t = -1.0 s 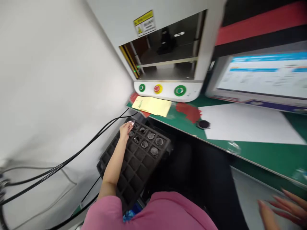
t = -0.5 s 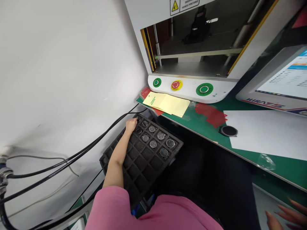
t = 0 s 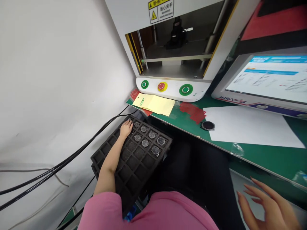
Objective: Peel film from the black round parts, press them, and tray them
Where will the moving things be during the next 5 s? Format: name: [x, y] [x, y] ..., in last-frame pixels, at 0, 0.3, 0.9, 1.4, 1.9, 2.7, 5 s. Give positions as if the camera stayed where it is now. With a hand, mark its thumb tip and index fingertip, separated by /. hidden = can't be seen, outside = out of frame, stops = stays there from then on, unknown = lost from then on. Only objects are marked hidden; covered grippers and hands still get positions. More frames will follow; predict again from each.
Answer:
black round part: [208, 125] [208, 125] [208, 125] [208, 125] [207, 123] [211, 147] [153, 161]
left hand: [134, 124]/[132, 121] [128, 126]/[125, 123] [114, 136]/[112, 136] [118, 136]/[116, 134] [204, 130]/[207, 128] [218, 140]/[219, 147] [155, 167]/[155, 163]

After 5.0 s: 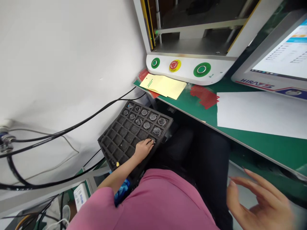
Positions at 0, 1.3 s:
black round part: [152, 141] [146, 145]
left hand: [153, 144]/[154, 142] [146, 149]/[148, 143]
right hand: [227, 177]/[235, 182] [189, 181]/[200, 174]

